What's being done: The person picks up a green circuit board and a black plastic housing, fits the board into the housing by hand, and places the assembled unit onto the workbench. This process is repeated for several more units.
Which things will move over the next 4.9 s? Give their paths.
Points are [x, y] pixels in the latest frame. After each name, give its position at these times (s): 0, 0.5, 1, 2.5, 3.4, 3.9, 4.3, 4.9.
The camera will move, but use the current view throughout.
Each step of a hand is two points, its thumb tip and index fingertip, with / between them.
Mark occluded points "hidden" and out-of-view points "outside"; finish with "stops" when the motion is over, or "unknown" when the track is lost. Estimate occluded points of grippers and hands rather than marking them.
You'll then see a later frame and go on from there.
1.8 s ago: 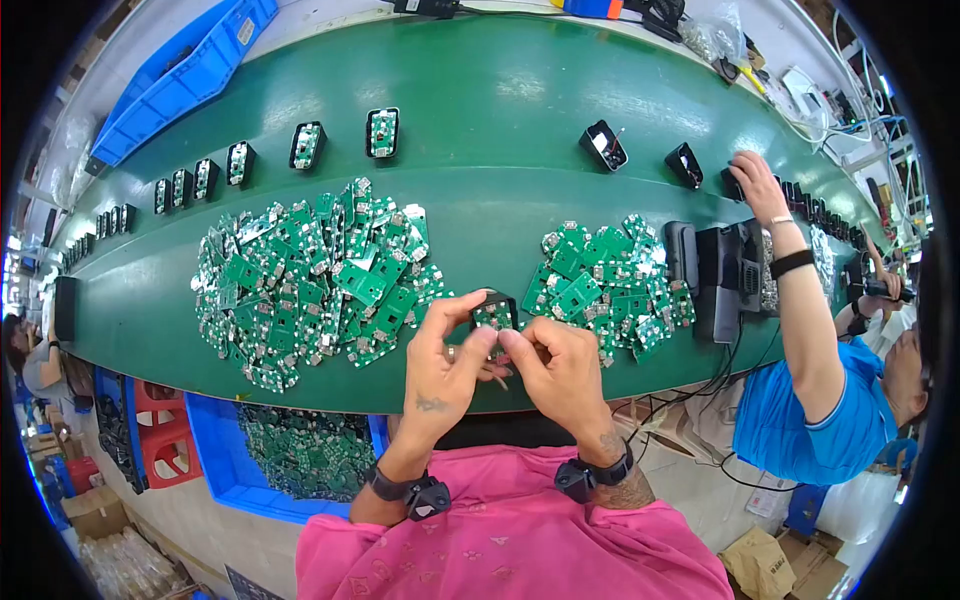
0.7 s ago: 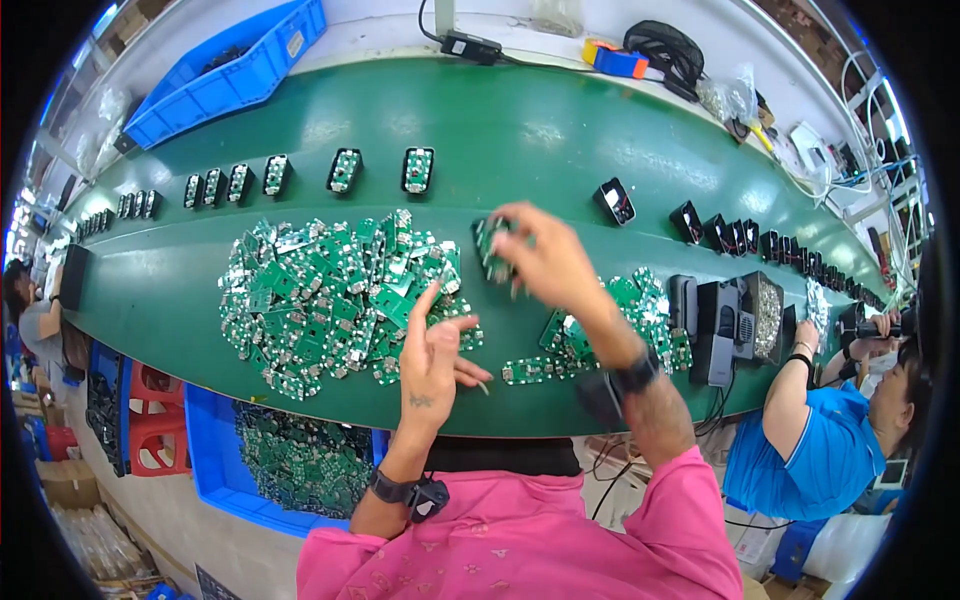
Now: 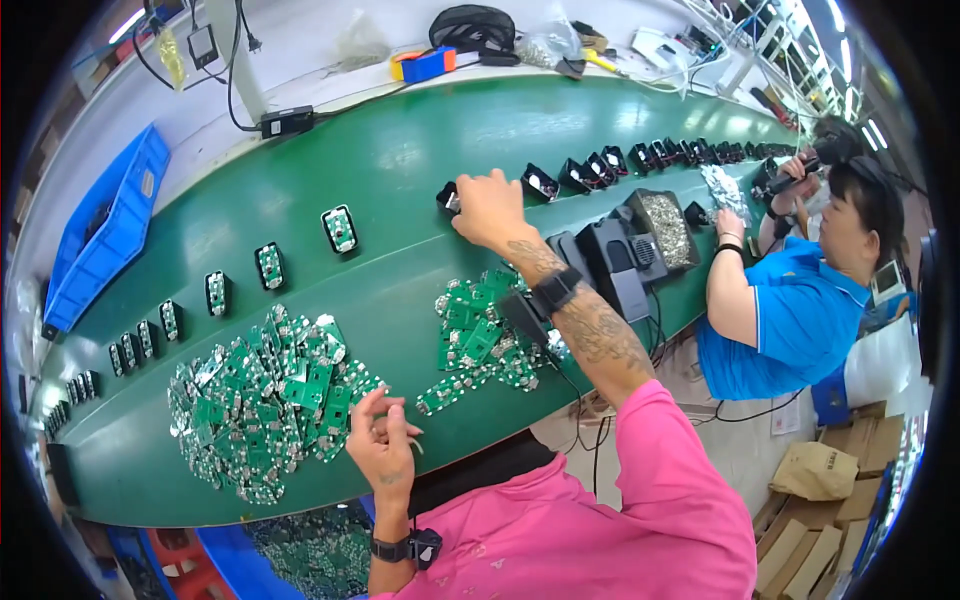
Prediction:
black plastic housing: [451, 199] [408, 441] [381, 443] [473, 345] [435, 396] [409, 397] [436, 397] [422, 395]
green circuit board: hidden hidden [436, 448] [472, 398] [457, 401] [430, 411] [441, 416] [439, 416]
left hand: [401, 407]/[386, 386] [435, 456]/[426, 435] [359, 459]/[354, 461] [399, 433]/[392, 440] [469, 430]/[415, 373] [439, 427]/[400, 372] [454, 424]/[422, 375] [435, 428]/[421, 382]
right hand: [460, 225]/[468, 197] [452, 446]/[446, 418] [450, 477]/[439, 455] [492, 405]/[489, 363] [486, 407]/[475, 391] [464, 419]/[446, 411] [451, 412]/[441, 407] [456, 421]/[461, 418]

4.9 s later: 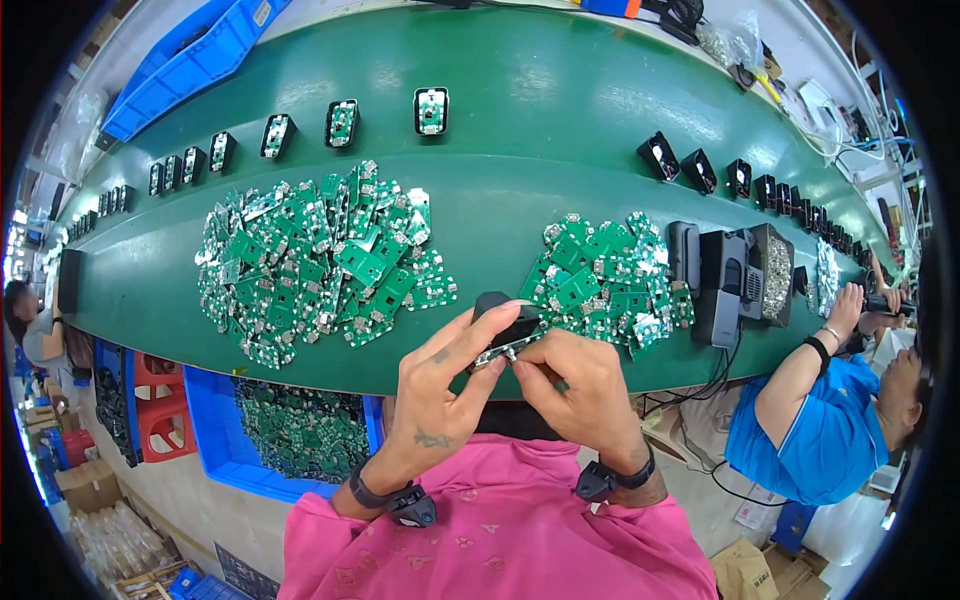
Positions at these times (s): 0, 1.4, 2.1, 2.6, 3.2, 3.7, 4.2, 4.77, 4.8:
black plastic housing: [506, 321] [536, 335] [525, 310] [517, 313] [515, 312] [514, 305] [462, 103] [432, 107] [432, 107]
green circuit board: [507, 349] [550, 347] [527, 322] [519, 317] [515, 313] [514, 308] [462, 103] [432, 107] [432, 107]
black plastic housing: [658, 156] [658, 156] [658, 156] [658, 156] [658, 156] [658, 156] [658, 156] [624, 152] [608, 161]
left hand: [495, 361]/[507, 305] [496, 365]/[495, 304] [485, 331]/[491, 278] [493, 317]/[492, 285] [496, 313]/[500, 282] [493, 310]/[494, 280] [476, 322]/[470, 297] [490, 333]/[480, 303] [496, 335]/[483, 300]
right hand: [521, 363]/[528, 362] [529, 334]/[521, 351] [526, 337]/[530, 346] [521, 330]/[527, 303] [518, 330]/[526, 280] [513, 315]/[512, 275] [470, 119]/[478, 104] [616, 178]/[637, 136] [601, 195]/[623, 148]

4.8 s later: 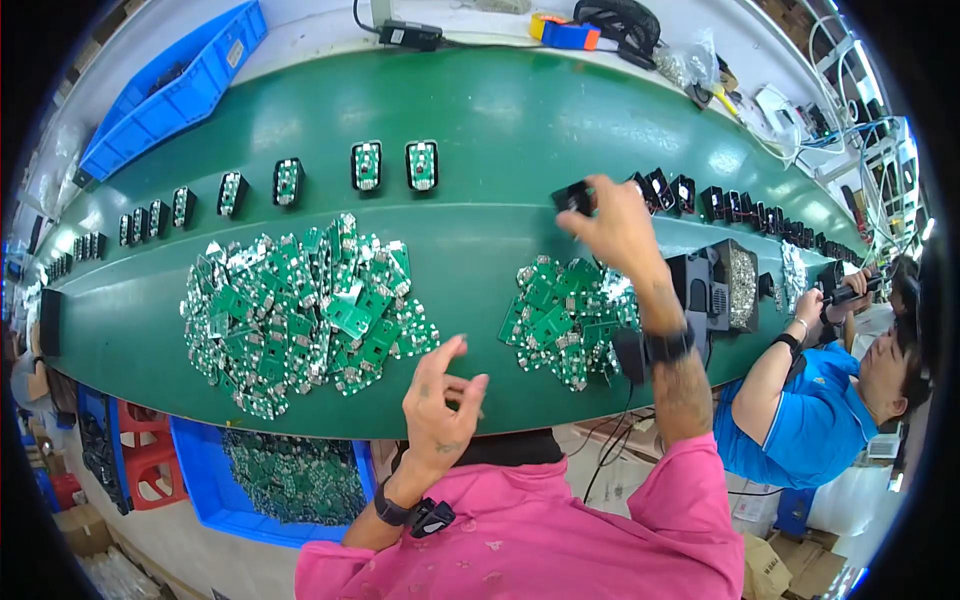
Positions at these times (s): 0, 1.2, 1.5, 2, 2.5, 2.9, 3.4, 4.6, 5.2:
black plastic housing: [574, 199] [470, 372] [470, 362] [488, 356] [490, 352] [491, 356] [486, 358] [488, 368] [485, 360]
green circuit board: hidden [565, 323] [492, 385] [492, 372] [500, 364] [491, 379] [487, 385] [490, 394] [487, 368]
left hand: [482, 376]/[467, 345] [485, 387]/[495, 380] [486, 395]/[500, 370] [492, 390]/[483, 336] [497, 381]/[480, 329] [485, 387]/[478, 334] [477, 389]/[480, 340] [476, 387]/[482, 344] [472, 379]/[470, 325]
right hand: [570, 234]/[588, 186] [579, 335]/[569, 320] [515, 377]/[504, 368] [507, 378]/[508, 350] [502, 384]/[504, 374] [509, 389]/[513, 388] [505, 388]/[510, 389] [491, 382]/[503, 395] [498, 363]/[506, 373]

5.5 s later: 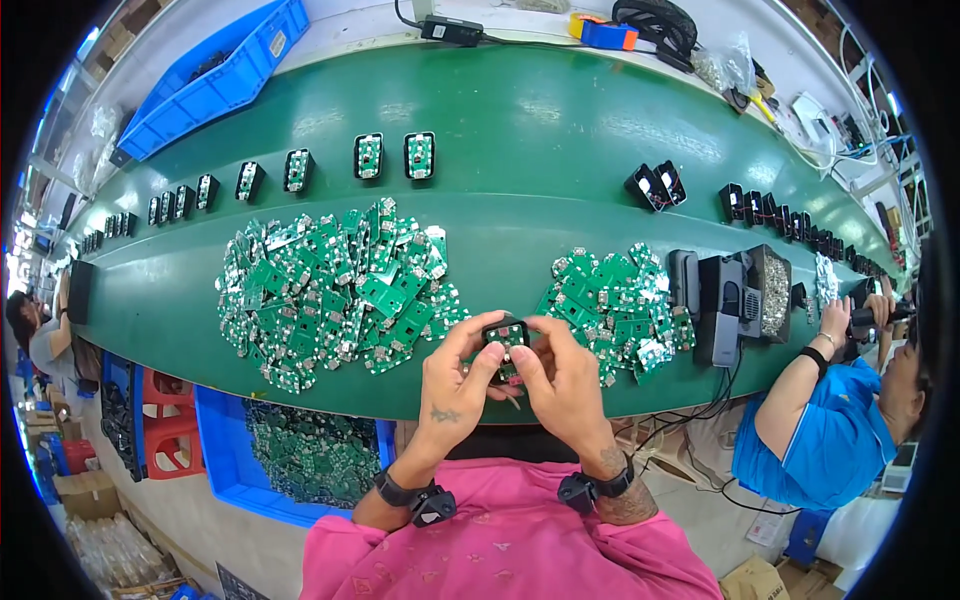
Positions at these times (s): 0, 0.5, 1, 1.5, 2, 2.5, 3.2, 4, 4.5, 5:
black plastic housing: [506, 346] [503, 352] [503, 350] [486, 190] [471, 222] [517, 207] [441, 147] stops
green circuit board: [506, 351] [503, 356] [504, 353] [488, 191] [465, 236] [455, 198] [441, 146] stops
black plastic housing: [646, 187] [646, 187] [646, 187] [646, 187] [646, 187] [646, 187] [646, 187] [501, 346] [507, 337] [515, 333]
green circuit board: hidden hidden hidden hidden hidden hidden hidden hidden [617, 310] [534, 369]
left hand: [497, 347]/[499, 314] [495, 346]/[496, 315] [496, 348]/[497, 318] [475, 347]/[463, 321] [479, 360]/[479, 348] [489, 361]/[492, 356] [484, 363]/[486, 358] [506, 380]/[495, 327] [524, 376]/[534, 367] [525, 383]/[529, 345]
right hand: [519, 350]/[525, 337] [518, 350]/[512, 307] [513, 351]/[507, 312] [494, 189]/[490, 170] [494, 267]/[488, 208] [527, 241]/[532, 190] [539, 175]/[556, 137] [626, 320]/[636, 279] [616, 335]/[623, 305] [542, 396]/[541, 351]

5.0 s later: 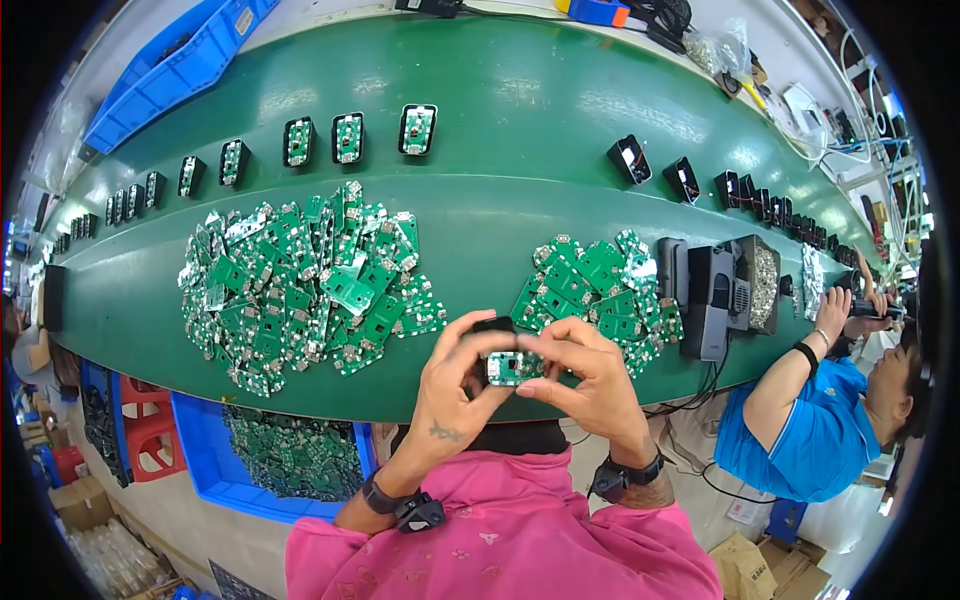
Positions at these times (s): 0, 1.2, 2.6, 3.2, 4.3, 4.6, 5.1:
black plastic housing: [494, 337] [493, 333] [492, 339] [480, 335] [505, 348] [474, 335] [482, 346]
green circuit board: [513, 367] [506, 361] [499, 363] [496, 350] [512, 371] [484, 361] [483, 352]
left hand: [503, 381]/[507, 341] [500, 379]/[486, 309] [480, 383]/[499, 335] [477, 374]/[491, 326] [497, 367]/[509, 313] [462, 360]/[471, 312] [474, 351]/[469, 312]
right hand: [522, 395]/[520, 349] [514, 387]/[512, 348] [510, 386]/[521, 385] [501, 374]/[512, 377] [530, 356]/[542, 378] [496, 362]/[512, 372] [496, 348]/[503, 336]

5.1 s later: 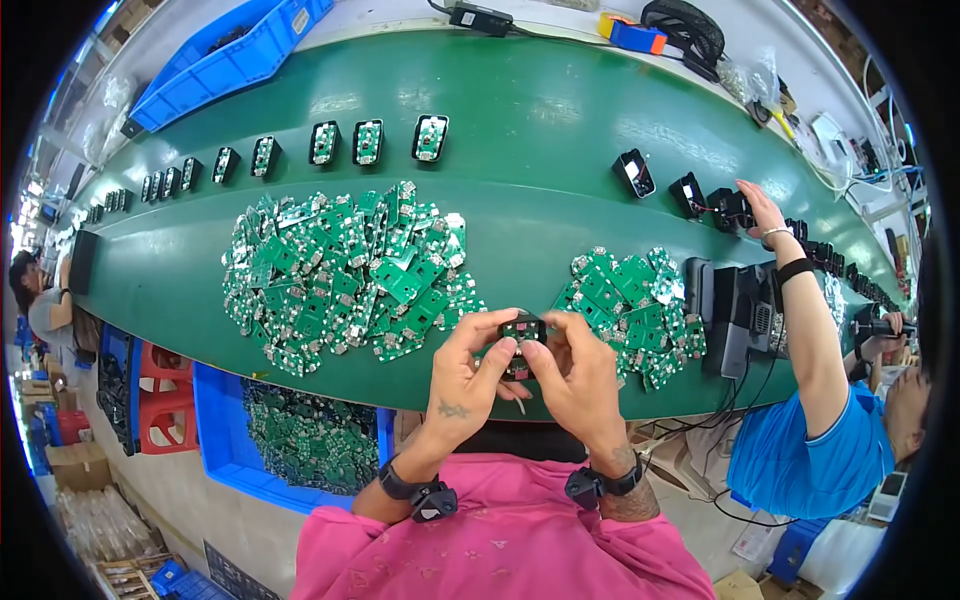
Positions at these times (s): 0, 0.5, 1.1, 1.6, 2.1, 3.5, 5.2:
black plastic housing: [521, 339] [504, 306] [469, 136] stops
green circuit board: [521, 345] [504, 308] [469, 136] stops
black plastic housing: [634, 174] [634, 174] [634, 174] [543, 313] [514, 335] [522, 344] [514, 305]
green circuit board: hidden hidden hidden hidden hidden [548, 345] [527, 345]
left hand: [511, 345]/[509, 309] [492, 322]/[479, 284] [501, 348]/[498, 334] [533, 364]/[506, 303] [504, 368]/[507, 352] [538, 354]/[538, 334] [516, 354]/[508, 300]
right hand: [532, 345]/[540, 334] [522, 297]/[517, 264] [539, 153]/[568, 120] [519, 351]/[536, 298] [619, 297]/[628, 272] [563, 368]/[563, 349] [538, 362]/[543, 362]

